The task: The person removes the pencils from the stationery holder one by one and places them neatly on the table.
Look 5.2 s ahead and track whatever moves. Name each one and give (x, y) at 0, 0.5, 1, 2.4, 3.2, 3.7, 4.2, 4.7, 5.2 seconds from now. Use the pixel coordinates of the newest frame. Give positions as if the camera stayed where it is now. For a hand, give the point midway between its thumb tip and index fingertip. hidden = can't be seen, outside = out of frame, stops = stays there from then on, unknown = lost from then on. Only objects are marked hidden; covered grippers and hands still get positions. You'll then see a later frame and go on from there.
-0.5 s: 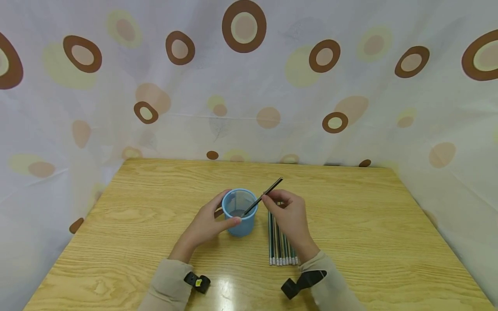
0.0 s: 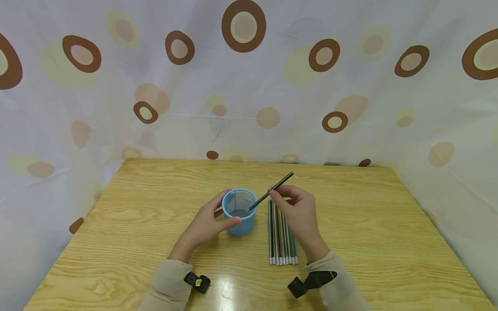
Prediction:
black pencil: (272, 191) (282, 186) (294, 186) (304, 210) (304, 219) (303, 225) (301, 228) stops
right hand: (276, 190) (286, 186) (296, 186) (306, 199) (307, 207) (306, 212) (304, 216) stops

